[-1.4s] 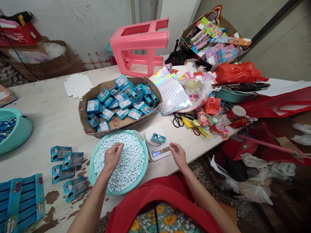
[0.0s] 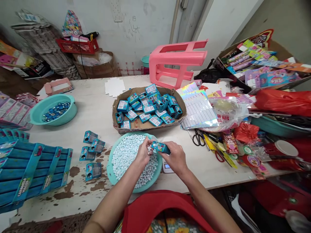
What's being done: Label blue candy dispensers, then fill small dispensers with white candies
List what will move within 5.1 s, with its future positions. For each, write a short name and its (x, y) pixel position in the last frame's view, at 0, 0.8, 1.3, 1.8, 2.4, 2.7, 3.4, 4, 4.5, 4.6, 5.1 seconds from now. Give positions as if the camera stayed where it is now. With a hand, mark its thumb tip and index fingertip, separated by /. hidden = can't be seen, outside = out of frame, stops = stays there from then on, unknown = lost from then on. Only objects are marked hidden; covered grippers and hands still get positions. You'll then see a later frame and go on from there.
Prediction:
blue candy dispenser: (160, 148) (163, 141) (139, 138) (100, 128) (98, 134) stops
blue candy dispenser: hidden hidden (153, 115) (153, 119) (153, 116) (161, 127) (165, 156) (165, 163) (148, 154) (146, 154) (145, 154)
left hand: (148, 136)/(154, 141) (146, 142)/(147, 143) (135, 141)/(136, 131) (100, 130)/(95, 129) (125, 160)/(121, 151) (133, 149)/(130, 144) unknown
right hand: (160, 151)/(161, 145) (161, 145)/(163, 139) (152, 132)/(150, 125) (152, 125)/(154, 117) (153, 120)/(154, 117) (165, 134)/(159, 126) (175, 150)/(160, 148) (172, 148)/(154, 150) (146, 158)/(148, 150) (145, 157)/(146, 150) (143, 158)/(144, 150)

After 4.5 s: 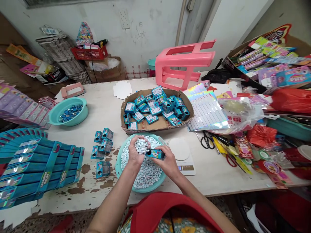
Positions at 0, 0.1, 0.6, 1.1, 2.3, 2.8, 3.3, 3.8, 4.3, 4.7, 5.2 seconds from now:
blue candy dispenser: (155, 154) (153, 154) (153, 153) (153, 152) (152, 150) (163, 153) (160, 156) (153, 155) (153, 152) (150, 151) (151, 153)
left hand: (137, 136)/(142, 139) (137, 135)/(142, 138) (140, 135)/(143, 137) (141, 134)/(142, 138) (143, 133)/(145, 134) (150, 146)/(148, 145) (141, 142)/(141, 146) (142, 137)/(143, 141) (141, 133)/(142, 139) (139, 133)/(140, 140) (145, 133)/(144, 137)
right hand: (153, 158)/(155, 150) (152, 157)/(153, 150) (150, 158)/(151, 150) (149, 156)/(151, 147) (149, 154)/(150, 144) (162, 159)/(165, 151) (159, 160)/(162, 153) (150, 160)/(152, 151) (150, 155)/(152, 148) (147, 154)/(149, 146) (148, 157)/(150, 148)

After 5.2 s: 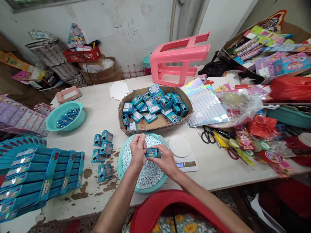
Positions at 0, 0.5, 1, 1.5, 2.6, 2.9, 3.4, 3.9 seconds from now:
blue candy dispenser: (152, 153) (167, 149) (181, 141) stops
blue candy dispenser: (125, 120) (125, 120) (126, 118) (154, 140) (159, 158) (151, 158) (152, 158) (152, 155)
left hand: (144, 134)/(143, 138) (139, 138)/(139, 138) (131, 120)/(131, 116) unknown
right hand: (148, 158)/(149, 149) (167, 151)/(170, 143) (182, 143)/(186, 137) (162, 159)/(165, 144) (157, 162)/(158, 154) (150, 163)/(150, 154) (149, 162)/(149, 154) (149, 159)/(150, 152)

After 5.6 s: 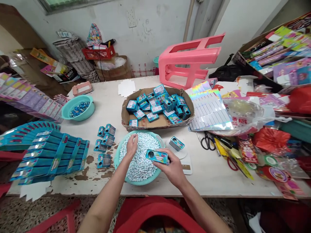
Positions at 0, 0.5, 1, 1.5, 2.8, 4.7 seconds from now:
blue candy dispenser: (176, 144) (176, 144) (176, 144) (176, 144) (176, 144) (113, 142)
blue candy dispenser: (157, 157) (158, 150) (144, 151) (144, 147) (148, 151) (178, 147)
left hand: (138, 135)/(139, 135) (144, 141)/(141, 143) (132, 133)/(132, 135) (132, 130)/(132, 134) (134, 136)/(134, 141) (125, 139)/(125, 141)
right hand: (153, 159)/(156, 150) (155, 154)/(158, 148) (141, 154)/(142, 146) (141, 152)/(142, 144) (146, 157)/(149, 147) (195, 163)/(195, 161)

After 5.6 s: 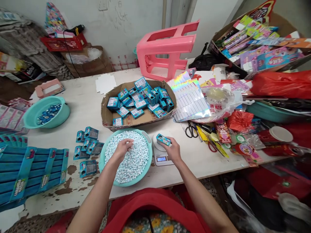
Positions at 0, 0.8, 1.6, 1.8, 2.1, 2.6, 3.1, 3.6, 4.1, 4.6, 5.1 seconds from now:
blue candy dispenser: (164, 140) (143, 143) (70, 165) (68, 165) (71, 164) stops
blue candy dispenser: (118, 122) (118, 122) (115, 124) (114, 124) (121, 117) (174, 158) (189, 164) (190, 154) (133, 149) (132, 151) (131, 148)
left hand: (134, 142)/(133, 141) (127, 140)/(130, 136) (70, 163)/(64, 166) (65, 163)/(58, 165) (108, 157)/(105, 150) (129, 143)/(126, 141) (120, 140)/(123, 141) (116, 140)/(118, 142) (109, 134)/(115, 137) (114, 134)/(116, 139) (115, 132)/(117, 135)
right hand: (162, 143)/(165, 138) (141, 147)/(142, 139) unknown

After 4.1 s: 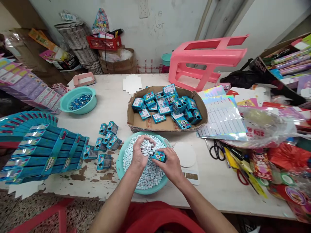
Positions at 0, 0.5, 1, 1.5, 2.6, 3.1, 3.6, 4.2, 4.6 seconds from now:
blue candy dispenser: (158, 156) (158, 157) (160, 154) (158, 153) (165, 152) (170, 157) (154, 160) (157, 154) (157, 156)
left hand: (144, 136)/(148, 140) (148, 136)/(149, 142) (150, 135)/(150, 138) (151, 135)/(152, 136) (148, 137)/(148, 137) (151, 147)/(148, 150) (142, 141)/(143, 144) (145, 134)/(146, 139) (147, 135)/(148, 139)
right hand: (154, 159)/(157, 151) (152, 160)/(155, 152) (154, 157)/(157, 150) (155, 158)/(158, 150) (162, 159)/(165, 150) (166, 161)/(168, 154) (153, 161)/(153, 154) (154, 157)/(155, 150) (154, 158)/(155, 151)

